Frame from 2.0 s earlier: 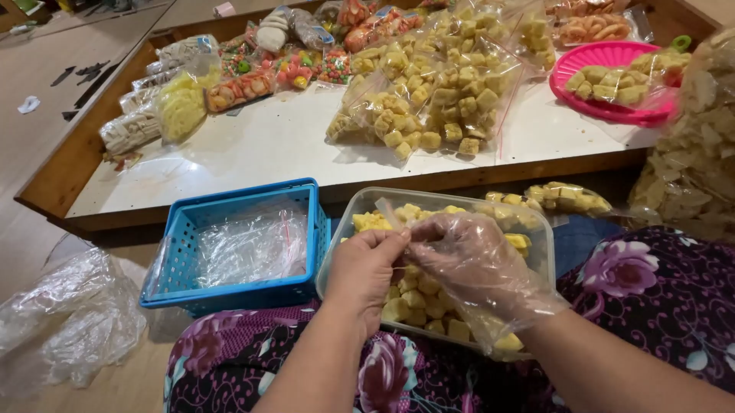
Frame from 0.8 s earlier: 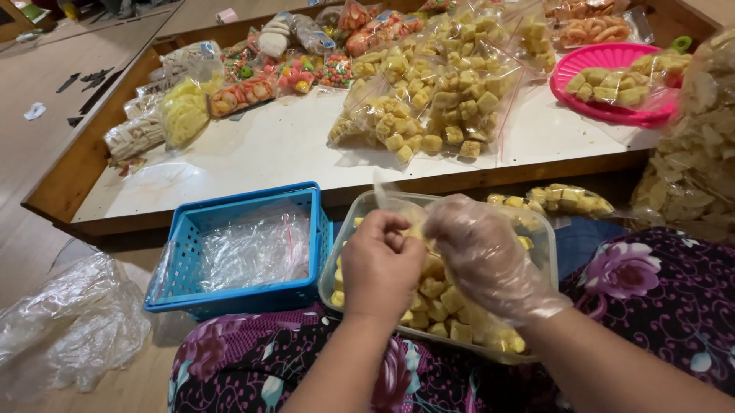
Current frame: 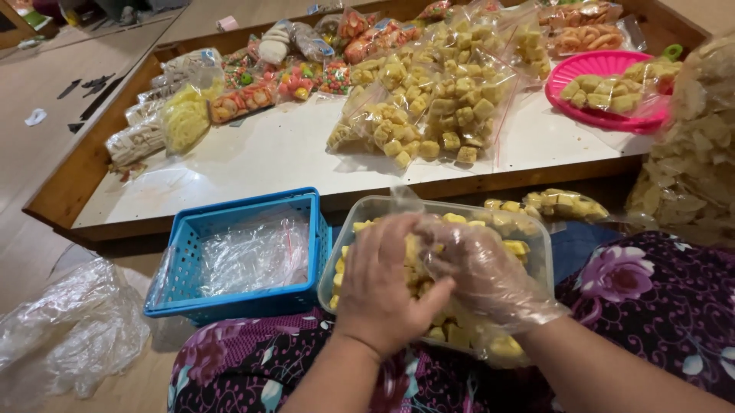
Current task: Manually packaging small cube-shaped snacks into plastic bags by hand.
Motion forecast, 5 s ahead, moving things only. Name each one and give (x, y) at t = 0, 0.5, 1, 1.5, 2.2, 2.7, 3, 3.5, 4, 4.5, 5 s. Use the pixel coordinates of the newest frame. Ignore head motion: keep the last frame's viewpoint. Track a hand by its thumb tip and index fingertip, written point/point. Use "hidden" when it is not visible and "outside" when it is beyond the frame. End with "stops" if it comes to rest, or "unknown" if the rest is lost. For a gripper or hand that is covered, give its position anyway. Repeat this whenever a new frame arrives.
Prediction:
small clear zip bag: (408, 227) (400, 257) (387, 259) (382, 265) (387, 267) (393, 270) (404, 279) (399, 269) stops
left hand: (444, 284)/(422, 226) (369, 276)/(403, 225) (384, 277)/(398, 260) (394, 278)/(382, 230) (387, 282)/(368, 232) (402, 283)/(392, 236) (404, 295)/(409, 238) (399, 277)/(388, 229) (401, 279)/(385, 230) (393, 280)/(394, 232) (391, 274)/(396, 235)
right hand: (422, 260)/(412, 249) (423, 224)/(429, 244) (400, 263)/(389, 273) (393, 255)/(394, 265) (411, 291)/(416, 232) (398, 271)/(397, 260) (394, 285)/(393, 280) (454, 276)/(444, 277) (451, 269)/(453, 267) (388, 277)/(395, 282) (409, 266)/(406, 267)

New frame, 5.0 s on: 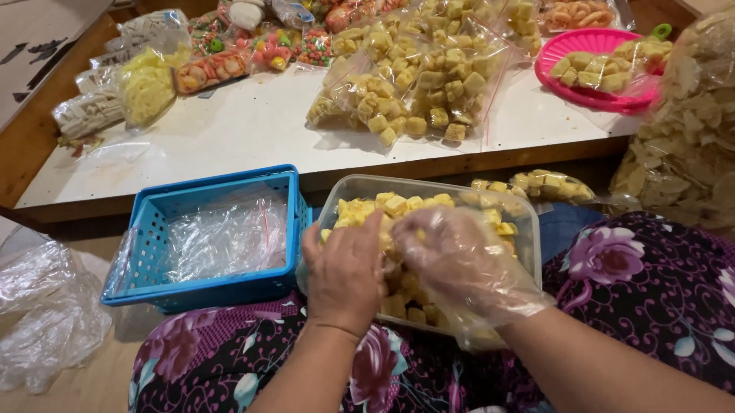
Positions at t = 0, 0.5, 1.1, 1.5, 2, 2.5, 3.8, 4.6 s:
small clear zip bag: (381, 243) (376, 243) (379, 244) (375, 249) (378, 250) (380, 248) (384, 227) (385, 242)
left hand: (374, 254)/(380, 213) (385, 262)/(354, 209) (384, 258)/(363, 213) (367, 259)/(374, 213) (388, 273)/(380, 228) (380, 249)/(380, 249) (369, 251)/(352, 228) (395, 259)/(378, 233)
right hand: (394, 245)/(391, 246) (413, 258)/(422, 252) (399, 220)/(414, 222) (369, 255)/(381, 267) (377, 243)/(379, 267) (396, 223)/(387, 241) (422, 217)/(436, 205) (387, 234)/(393, 240)

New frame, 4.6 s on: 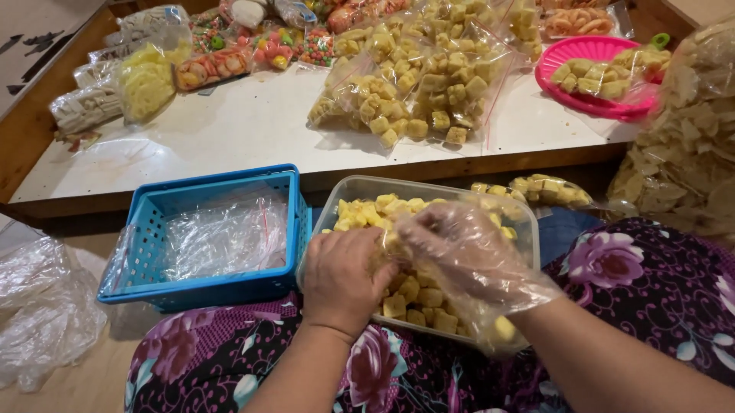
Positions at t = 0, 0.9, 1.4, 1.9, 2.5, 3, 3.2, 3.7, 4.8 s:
small clear zip bag: (386, 244) (375, 255) (372, 251) (385, 237) (387, 236) (388, 235) (381, 241) (377, 251) (388, 250)
left hand: (396, 261)/(379, 235) (371, 262)/(381, 251) (385, 256)/(369, 251) (388, 256)/(365, 224) (388, 260)/(367, 225) (388, 258)/(366, 225) (384, 260)/(372, 227) (381, 272)/(374, 222) (393, 275)/(378, 232)
right hand: (390, 236)/(395, 243) (380, 251)/(378, 260) (398, 238)/(377, 231) (432, 275)/(440, 244) (436, 264)/(447, 262) (428, 202)/(438, 206) (390, 242)/(395, 242) (385, 256)/(376, 257) (431, 255)/(433, 259)

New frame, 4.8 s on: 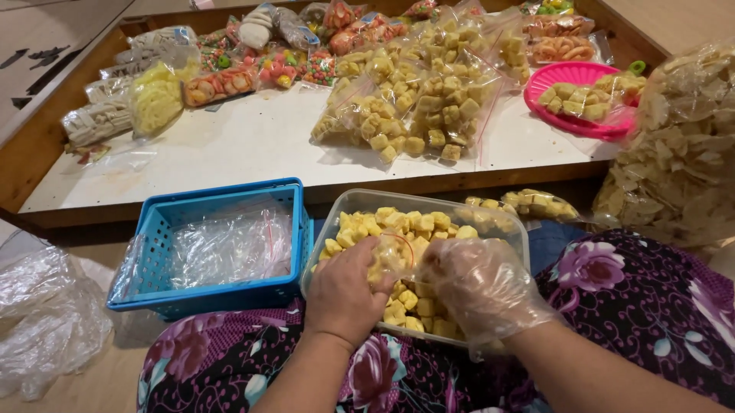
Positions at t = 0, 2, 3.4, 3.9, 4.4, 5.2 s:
left hand: (393, 283)/(379, 242) (391, 273)/(380, 236) (392, 266)/(378, 240) (396, 283)/(386, 243) (381, 275)/(395, 251) (392, 269)/(377, 233)
right hand: (428, 263)/(431, 268) (437, 264)/(427, 266) (439, 272)/(434, 274) (400, 258)/(402, 259) (398, 272)/(397, 287) (438, 274)/(435, 272)

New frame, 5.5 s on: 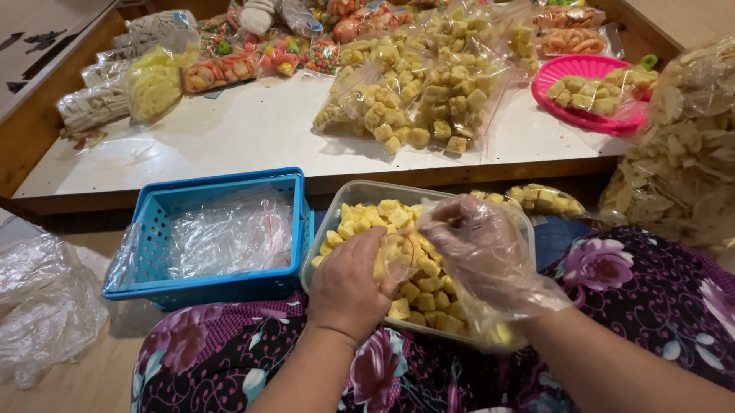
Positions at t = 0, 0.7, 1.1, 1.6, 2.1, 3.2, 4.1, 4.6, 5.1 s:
left hand: (394, 271)/(382, 229) (394, 266)/(398, 253) (398, 258)/(385, 240) (395, 264)/(390, 233) (401, 259)/(394, 249) (396, 261)/(384, 243) (398, 258)/(382, 237) (395, 268)/(393, 237) (410, 267)/(383, 223)
right hand: (421, 226)/(426, 223) (436, 213)/(423, 237) (412, 239)/(417, 224) (379, 260)/(374, 265) (399, 262)/(395, 258) (444, 290)/(444, 281) (440, 221)/(446, 218) (400, 250)/(402, 255) (415, 240)/(401, 249)

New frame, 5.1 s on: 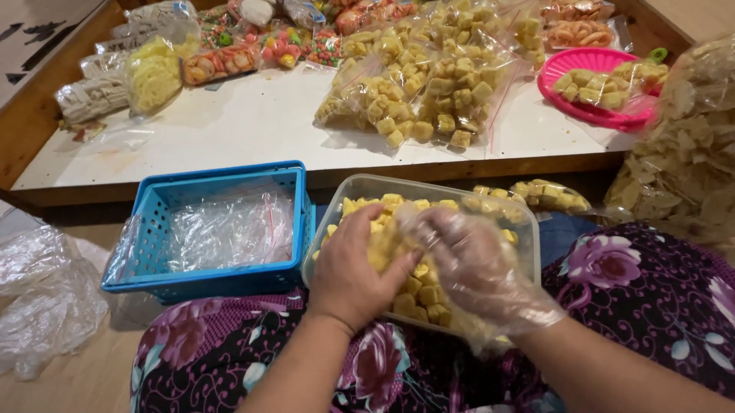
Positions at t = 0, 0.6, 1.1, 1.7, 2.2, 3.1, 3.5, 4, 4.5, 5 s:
small clear zip bag: (388, 243) (399, 268) (403, 281) (402, 279) (396, 276) (409, 287) (410, 265) (399, 248) (402, 256) (412, 232)
left hand: (415, 262)/(387, 217) (423, 258)/(421, 239) (424, 266)/(423, 252) (426, 271)/(422, 245) (406, 259)/(407, 246) (431, 267)/(427, 258) (393, 218)/(408, 222) (354, 205)/(361, 213) (409, 231)/(373, 202) (384, 197)/(382, 192)
right hand: (421, 234)/(406, 244) (414, 221)/(410, 204) (414, 233)/(413, 233) (407, 244)/(396, 234) (408, 237)/(401, 224) (409, 243)/(393, 205) (427, 210)/(438, 189) (438, 189)/(437, 199) (426, 206)/(424, 212) (454, 183)/(450, 193)

